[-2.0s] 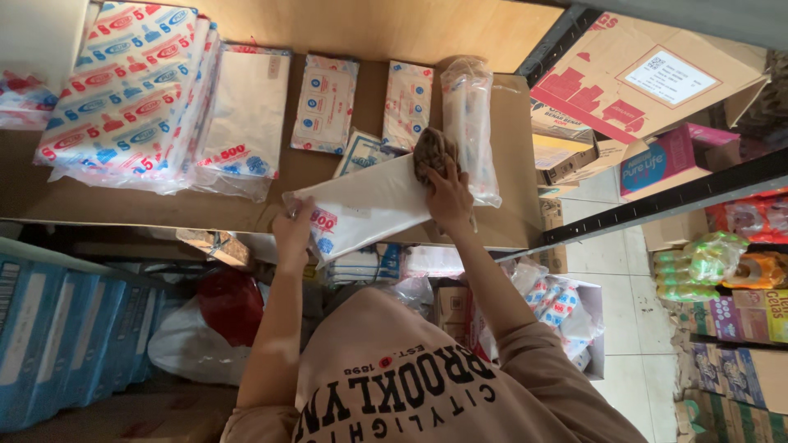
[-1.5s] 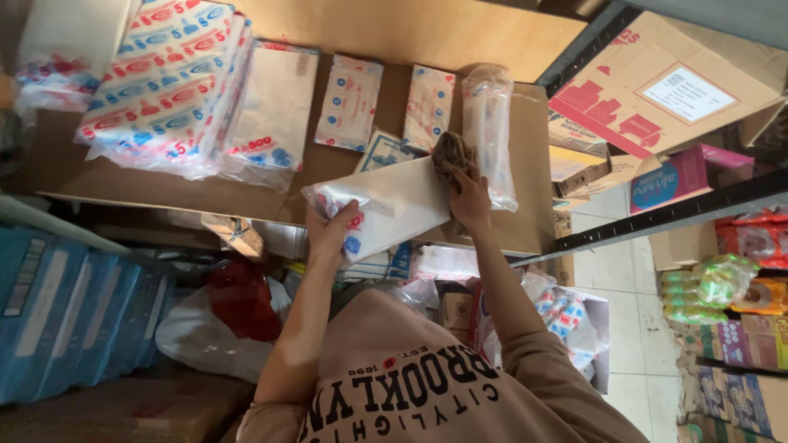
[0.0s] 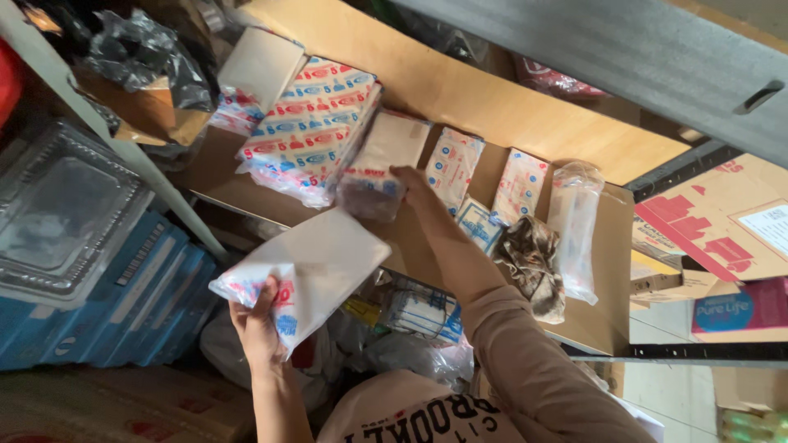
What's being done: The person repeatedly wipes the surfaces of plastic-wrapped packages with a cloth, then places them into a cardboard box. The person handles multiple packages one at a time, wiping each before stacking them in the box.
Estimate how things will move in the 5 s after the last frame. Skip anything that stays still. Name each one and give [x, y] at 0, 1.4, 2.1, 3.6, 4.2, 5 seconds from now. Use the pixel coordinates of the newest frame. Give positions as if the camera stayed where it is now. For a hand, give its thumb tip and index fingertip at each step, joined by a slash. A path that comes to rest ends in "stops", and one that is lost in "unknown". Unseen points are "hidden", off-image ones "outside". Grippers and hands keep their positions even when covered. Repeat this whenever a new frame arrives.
wide white pack of plastic bags: [308, 273] [378, 194] [375, 186] [309, 224] stops
left hand: [270, 282]/[253, 268] [362, 229]/[353, 225] [366, 220]/[355, 221] [410, 305]/[397, 294] [539, 397]/[541, 380] outside
right hand: [391, 165]/[391, 171] [388, 221]/[395, 210] [380, 274]/[385, 245] [424, 317]/[423, 303] [534, 412]/[541, 400] outside

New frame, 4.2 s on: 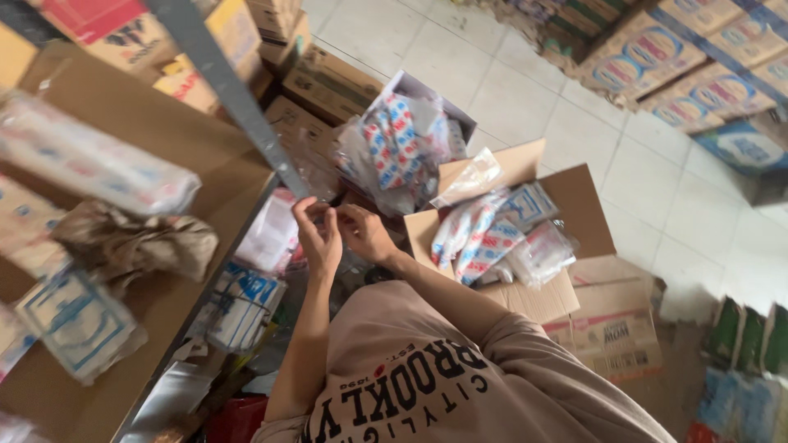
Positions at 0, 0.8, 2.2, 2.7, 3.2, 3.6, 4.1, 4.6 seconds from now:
brown crumpled cloth: [135, 244] [135, 244] [135, 244] [135, 244] [135, 244] [135, 244] [135, 244] [83, 178]
long clear bag of red-and-blue printed packs: [474, 240] [479, 196] [487, 194] [442, 169] [249, 283] outside outside outside
narrow red-and-blue printed pack: hidden hidden hidden hidden [320, 215] [141, 273] [93, 286] [62, 263]
left hand: [331, 210]/[315, 198] [434, 216]/[429, 215] [437, 219]/[430, 211] [451, 218]/[411, 182] [326, 260]/[282, 253] [151, 340]/[111, 343] [31, 345]/outside [73, 295]/[9, 320]
right hand: [341, 225]/[333, 211] [466, 209]/[475, 213] [471, 222]/[464, 224] [459, 253]/[451, 219] [371, 271]/[339, 227] [199, 275]/[191, 259] [90, 271]/[63, 238] [124, 206]/[51, 170]

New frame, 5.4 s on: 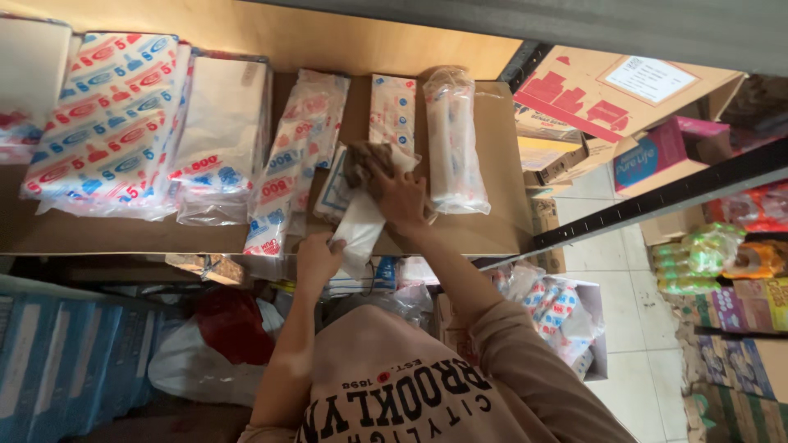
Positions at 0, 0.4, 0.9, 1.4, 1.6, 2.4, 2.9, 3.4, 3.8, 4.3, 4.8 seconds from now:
brown crumpled cloth: [373, 166] [406, 145] [469, 139] [393, 173] [428, 164] [435, 165] [434, 181] [434, 181] [434, 181] [434, 181] [478, 157]
long clear bag of red-and-blue printed packs: [289, 166] [289, 166] [289, 166] [289, 166] [289, 166] [303, 130] [307, 151] [283, 149] [243, 124] [259, 131] [259, 131]
narrow red-and-blue printed pack: [367, 215] [361, 213] [383, 214] [377, 222] [379, 219] [369, 247] stops
narrow white-backed printed pack: hidden hidden hidden hidden hidden hidden hidden [341, 205] [354, 210] [363, 190] [373, 176]
left hand: [343, 241]/[335, 239] [333, 231]/[320, 222] [349, 260]/[361, 250] [357, 256]/[361, 246] [352, 259]/[356, 250] [301, 155]/[267, 114] [309, 161]/[302, 136] [268, 123]/[296, 109] [212, 91]/[263, 74] [363, 197]/[362, 188] [349, 195]/[344, 160]
right hand: [370, 189]/[368, 159] [413, 154]/[413, 137] [478, 147]/[478, 139] [395, 197]/[382, 178] [419, 172]/[413, 159] [415, 186]/[426, 149] [344, 215]/[356, 190] [357, 244]/[353, 215] [386, 269]/[376, 235] [375, 222]/[378, 214] [482, 170]/[488, 149]

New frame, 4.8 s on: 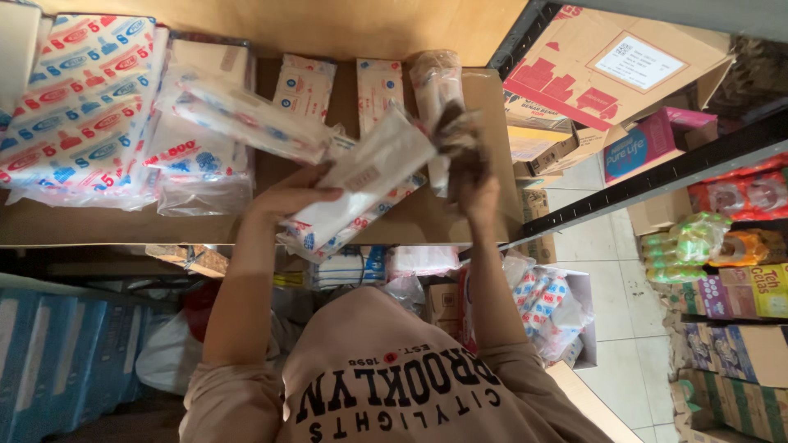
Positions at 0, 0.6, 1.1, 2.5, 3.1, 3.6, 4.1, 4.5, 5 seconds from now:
brown crumpled cloth: [462, 150] [323, 200] [393, 152] [462, 164] stops
long clear bag of red-and-blue printed packs: [252, 121] [252, 121] [252, 121] [252, 121] [261, 129] [259, 125] [280, 115] [298, 110] [302, 105]
narrow red-and-blue printed pack: [376, 212] [392, 212] [369, 226] [387, 227] [427, 205] [442, 225] [401, 246] [392, 235] [387, 224]
narrow white-backed printed pack: [363, 178] [363, 178] [342, 199] [367, 208] [401, 193] [411, 214] [367, 254] [354, 235] [352, 222]
left hand: [341, 197]/[334, 166] [354, 254]/[340, 215] [358, 253]/[310, 208] [370, 282]/[346, 236] [353, 173]/[331, 157] [332, 156]/[326, 155] [316, 191]/[315, 179] [312, 193]/[318, 165] [315, 186]/[331, 147]
right hand: [468, 167]/[472, 146] [333, 243]/[339, 219] [395, 183]/[393, 165] [373, 225]/[358, 225] [418, 219]/[419, 195] [432, 241]/[427, 216] [402, 265]/[387, 242] [391, 242]/[379, 233] [367, 232]/[361, 198]

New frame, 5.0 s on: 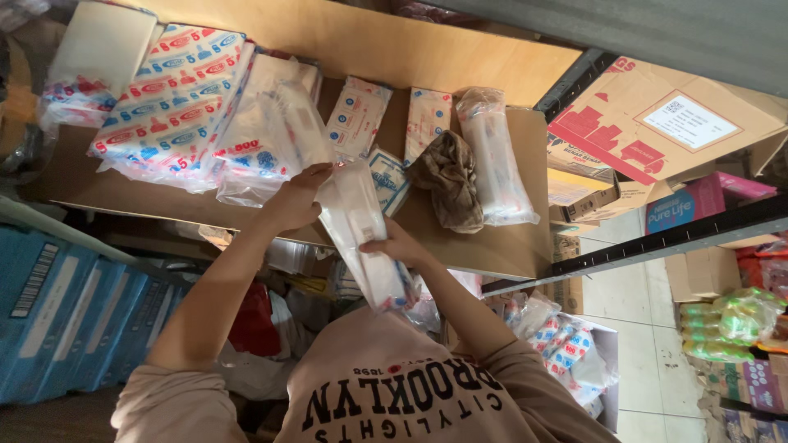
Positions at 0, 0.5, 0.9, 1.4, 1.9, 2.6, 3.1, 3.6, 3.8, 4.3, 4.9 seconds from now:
long clear bag of red-and-blue printed packs: [302, 129] [293, 129] [295, 124] [295, 127] [299, 124] [299, 149] [298, 158] [290, 160] [289, 161] [289, 173] [286, 178]
narrow red-and-blue printed pack: [373, 234] [382, 260] [358, 263] [395, 229] [412, 221] stops
narrow white-backed printed pack: [348, 240] [321, 255] [317, 257] [317, 262] [321, 262] [366, 240] [352, 235] [340, 210] hidden hidden hidden
narrow white-backed printed pack: hidden [361, 241] [343, 242] [377, 200] [383, 196] [383, 196] [383, 196] [383, 196] [383, 196] [346, 187] [379, 232]
left hand: [314, 205]/[330, 169] [317, 198]/[328, 163] [324, 194]/[328, 161] [320, 194]/[321, 171] [322, 195]/[326, 170] [318, 205]/[340, 180] [323, 220]/[344, 193] [332, 221]/[348, 191] [335, 220]/[347, 187] [326, 224]/[338, 196] [326, 231]/[337, 201]
right hand: [362, 250]/[358, 217] [360, 234]/[355, 198] [341, 213]/[361, 171] [384, 180]/[390, 146] [318, 274]/[316, 270] [373, 241]/[358, 223] [343, 212]/[339, 205] [361, 219]/[369, 216] [338, 198]/[346, 189] [362, 225]/[373, 188] [420, 269]/[402, 243]

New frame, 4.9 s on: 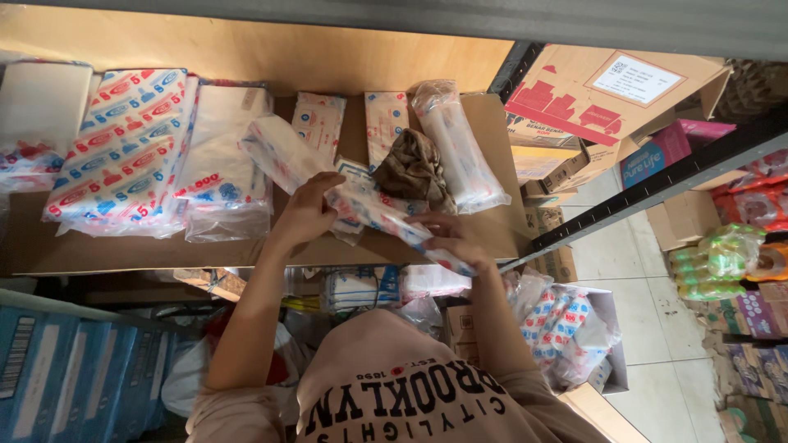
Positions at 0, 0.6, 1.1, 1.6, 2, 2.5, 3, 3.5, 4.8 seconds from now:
long clear bag of red-and-blue printed packs: [289, 158] [287, 158] [297, 153] [303, 156] [314, 163] [317, 166] [311, 166] [317, 170] [313, 231]
narrow red-and-blue printed pack: [400, 206] [400, 206] [400, 206] [400, 206] [400, 206] [400, 206] [400, 206] [383, 205] [429, 141]
narrow white-backed printed pack: [394, 225] [359, 237] [345, 217] [324, 175] hidden hidden hidden hidden hidden
left hand: [331, 211]/[342, 181] [332, 216]/[341, 184] [342, 215]/[354, 181] [345, 220]/[358, 185] [346, 209]/[337, 196] [354, 211]/[353, 205] [352, 216]/[358, 209] [345, 213]/[344, 200] [394, 197]/[382, 182]
right hand: [427, 251]/[409, 224] [344, 212]/[343, 191] [380, 230]/[385, 211] [350, 187]/[363, 178] [378, 227]/[377, 193] [363, 232]/[357, 215] [338, 235]/[332, 220] [377, 216]/[378, 181] [419, 141]/[449, 118]

